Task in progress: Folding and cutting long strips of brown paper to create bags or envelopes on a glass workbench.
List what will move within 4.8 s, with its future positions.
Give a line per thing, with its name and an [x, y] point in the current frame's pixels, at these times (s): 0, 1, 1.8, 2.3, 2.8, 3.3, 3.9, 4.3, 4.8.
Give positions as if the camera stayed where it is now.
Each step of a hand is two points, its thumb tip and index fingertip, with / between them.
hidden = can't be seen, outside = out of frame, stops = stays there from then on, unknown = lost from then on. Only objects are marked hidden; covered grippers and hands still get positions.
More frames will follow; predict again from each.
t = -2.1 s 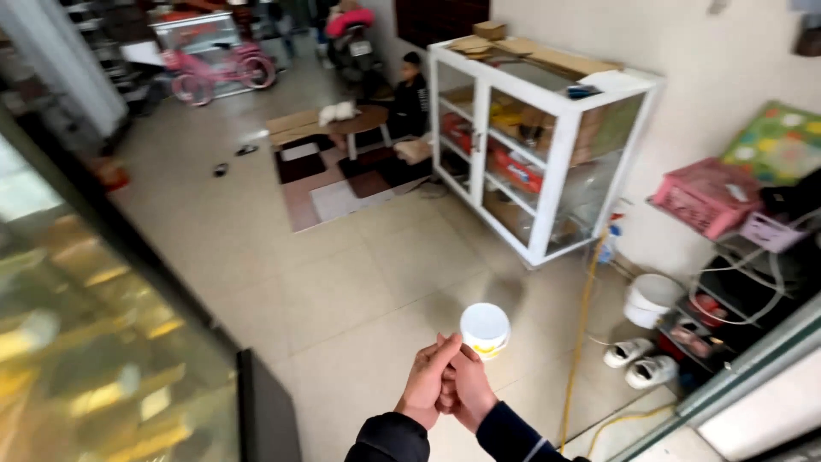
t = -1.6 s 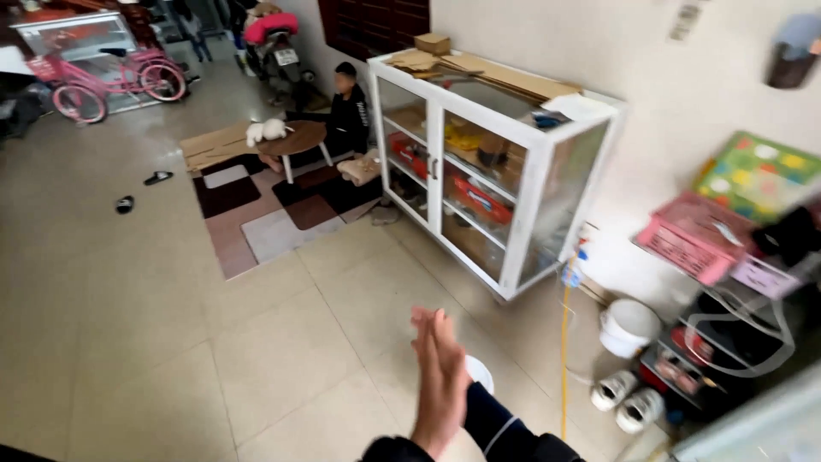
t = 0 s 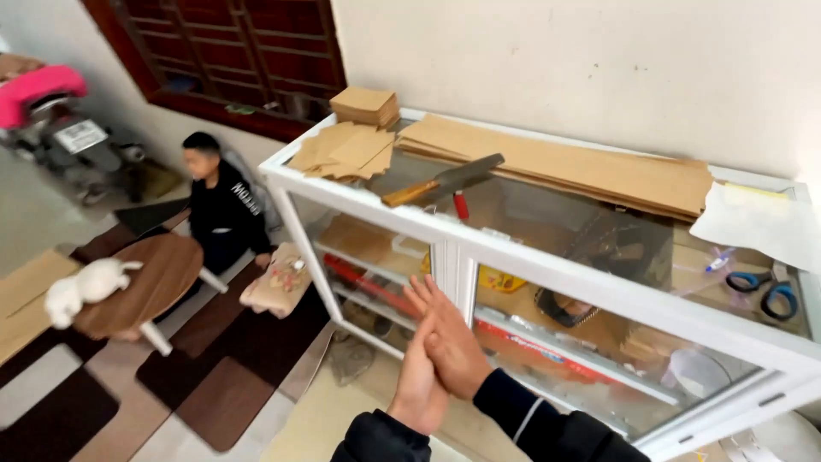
knife with wooden handle: [443, 181] [398, 126] [372, 129] [392, 124] stops
red lighter: [460, 204] [449, 199] [443, 211] [435, 201] [393, 172] stops
brown paper strip: [558, 157] [558, 157] [515, 147] [495, 143] [422, 141] [441, 150] [435, 178] [441, 179] [498, 216]
left hand: [425, 312]/[435, 291] [389, 181]/[380, 163] [372, 177]/[361, 160] [446, 189]/[439, 189] [418, 134]/[423, 142] [391, 127]/[390, 139] [341, 135]/[336, 133] [353, 126]/[349, 121] [490, 201]/[515, 174]
right hand: [425, 334]/[408, 288] [450, 198]/[452, 193] [471, 163]/[476, 153] [478, 140]/[481, 140] [431, 164]/[416, 148] [467, 172]/[459, 164] [550, 213]/[546, 220] [593, 229]/[591, 236] [580, 232]/[574, 239]

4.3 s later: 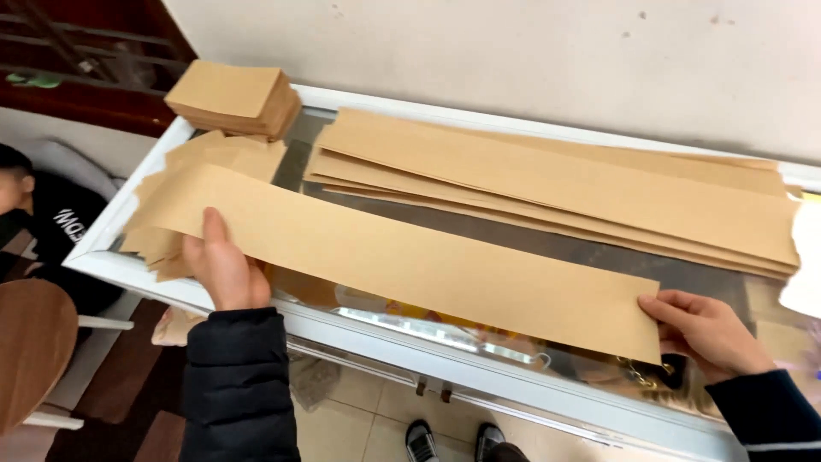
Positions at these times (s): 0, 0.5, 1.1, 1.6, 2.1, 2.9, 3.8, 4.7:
brown paper strip: [404, 263] [509, 296] [506, 306] [506, 309] [504, 309] [506, 308] [517, 308] [584, 310]
left hand: [213, 213]/[205, 194] [505, 327]/[547, 284] [544, 335]/[544, 299] [550, 335]/[550, 301] [551, 335]/[551, 302] [553, 337]/[551, 302] [481, 313]/[467, 275] [460, 313]/[468, 279]
right hand: [642, 303]/[637, 308] [627, 314]/[615, 319] [638, 314]/[613, 318] [643, 318]/[618, 323] [643, 318]/[617, 322] [629, 320]/[654, 338] [640, 325]/[634, 330] [703, 297]/[715, 296]

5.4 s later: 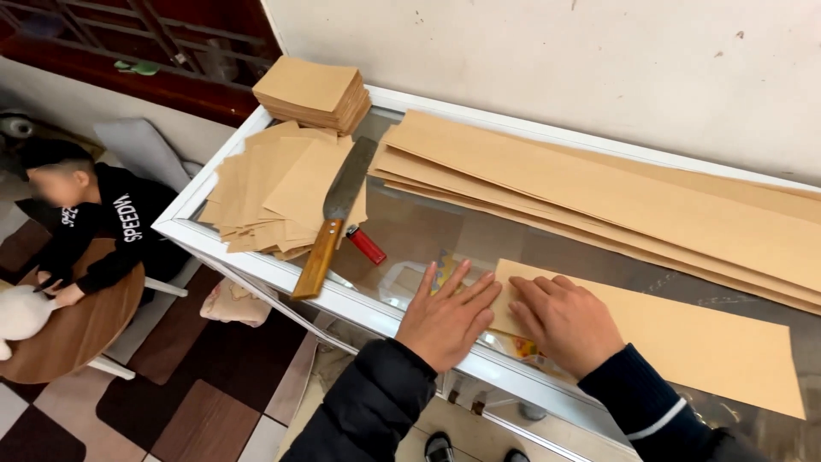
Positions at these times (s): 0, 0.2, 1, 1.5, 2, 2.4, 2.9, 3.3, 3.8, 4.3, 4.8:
red lighter: [366, 244] [366, 244] [472, 260] [491, 259] [493, 261] [485, 313] [445, 267] [453, 273] [434, 282] stops
brown paper strip: [641, 336] [639, 334] [646, 334] [647, 334] [648, 338] [650, 337] [618, 320] [524, 276] [532, 298] [556, 304] [473, 292]
left hand: [492, 311]/[500, 284] [418, 262]/[409, 248] [482, 280]/[474, 262] [490, 270]/[488, 261] [493, 274]/[491, 262] [481, 326]/[485, 315] [440, 281]/[434, 269] [471, 297]/[454, 284] [516, 306]/[478, 296] [521, 281]/[509, 281] [390, 257]/[403, 260]
right hand: [515, 307]/[515, 289] [506, 308]/[509, 290] [507, 324]/[504, 298] [507, 328]/[506, 303] [509, 327]/[505, 301] [509, 330]/[505, 301] [545, 305]/[549, 245] [528, 299]/[551, 244] [528, 323]/[547, 274] [545, 305]/[556, 257] [479, 267]/[477, 281]

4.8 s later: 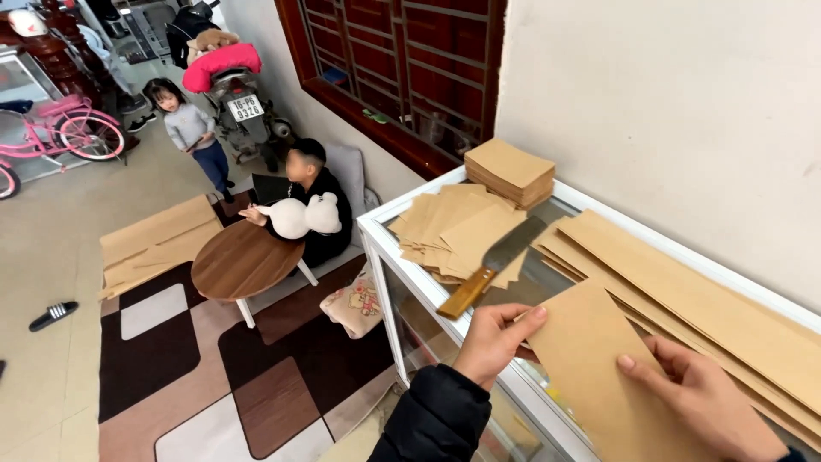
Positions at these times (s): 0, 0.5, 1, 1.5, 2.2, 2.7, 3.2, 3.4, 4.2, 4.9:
knife with wooden handle: [491, 266] [491, 266] [491, 266] [491, 266] [465, 264] [506, 341] [504, 347] [509, 346] [528, 343] [537, 352]
brown paper strip: [609, 379] [530, 347] [553, 366] [611, 397] [675, 439] outside outside outside [654, 448] [638, 446]
left hand: [544, 311]/[551, 321] [488, 296]/[492, 304] [509, 302]/[511, 311] [512, 303]/[512, 306] [455, 291]/[446, 253] [484, 363]/[481, 334] [491, 366]/[486, 337] [499, 364]/[494, 338] [513, 366]/[503, 333] [524, 374]/[512, 342]
right hand: [624, 359]/[615, 373] [543, 359]/[535, 361] [564, 383]/[549, 394] [617, 396]/[602, 413] [683, 408]/[659, 420] [736, 445]/[705, 454] [719, 443]/[692, 454] [692, 436]/[671, 446] [645, 411]/[628, 422] [634, 413]/[617, 423]

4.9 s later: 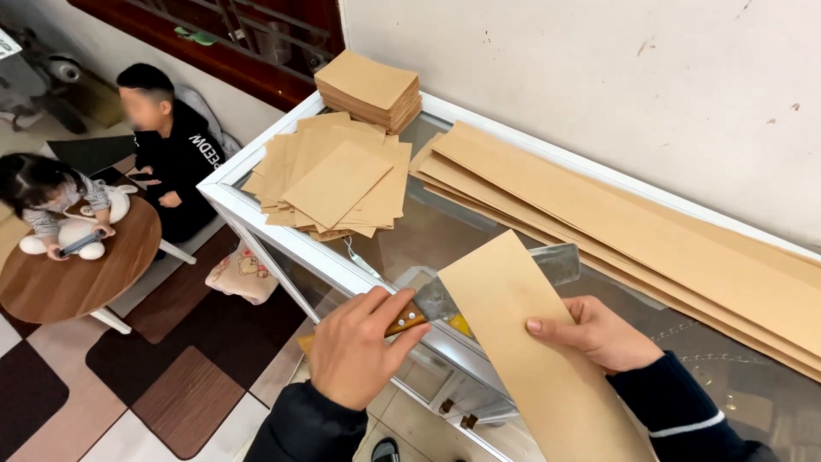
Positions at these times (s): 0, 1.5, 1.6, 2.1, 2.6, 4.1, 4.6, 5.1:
knife with wooden handle: [436, 300] [387, 305] [385, 310] [436, 292] [412, 302] [390, 233] [401, 222] [400, 228]
brown paper strip: [539, 353] [569, 351] [570, 353] [558, 357] [577, 366] [595, 349] [612, 350] [656, 355]
left hand: [428, 327]/[409, 297] [382, 334]/[365, 299] [382, 338]/[365, 301] [424, 321]/[407, 284] [407, 329]/[391, 293] [386, 261]/[367, 234] [406, 252]/[397, 226] [478, 288]/[474, 273]
right hand: [531, 326]/[519, 337] [556, 329]/[545, 341] [558, 331]/[547, 343] [539, 330]/[528, 340] [560, 333]/[545, 345] [575, 313]/[569, 314] [601, 302]/[591, 292] [635, 311]/[655, 317]

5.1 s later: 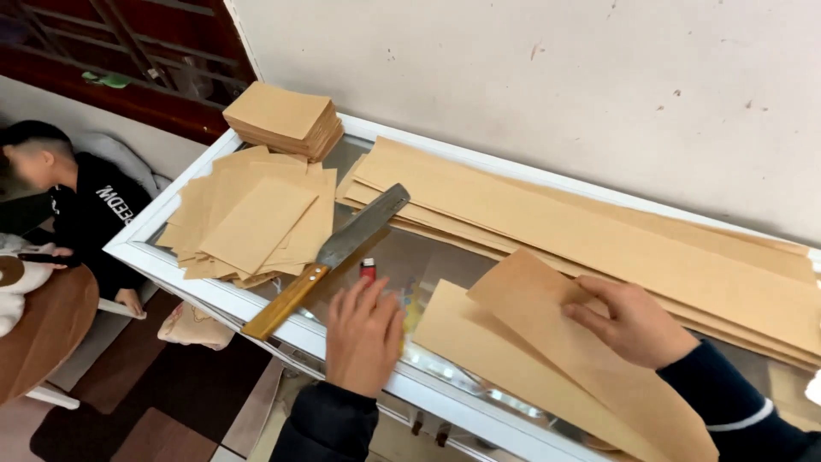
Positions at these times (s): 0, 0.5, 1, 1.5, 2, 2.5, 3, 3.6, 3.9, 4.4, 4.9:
brown paper strip: [590, 353] [569, 369] [593, 384] [599, 385] [576, 374] [500, 337] [461, 329] [516, 344] [516, 348] [524, 350] [528, 351]
stack of long brown paper strips: [584, 237] [584, 237] [549, 232] [552, 233] [559, 233] [583, 234] stops
left hand: [408, 316]/[404, 300] [454, 336]/[450, 332] [472, 340]/[468, 344] [474, 346]/[470, 350] [457, 333]/[458, 326] [380, 300]/[369, 286] [367, 292]/[375, 297] [544, 391]/[556, 344] [574, 412]/[556, 350] [585, 414]/[565, 351] [488, 362]/[487, 316]
right hand: [565, 311]/[585, 315] [668, 300]/[678, 262] [720, 312]/[717, 267] [713, 286]/[714, 249] [676, 288]/[702, 237] [580, 361]/[616, 361] [587, 360]/[589, 369] [575, 348]/[584, 366] [581, 359]/[573, 370] [575, 360]/[579, 375] [579, 363]/[588, 379]

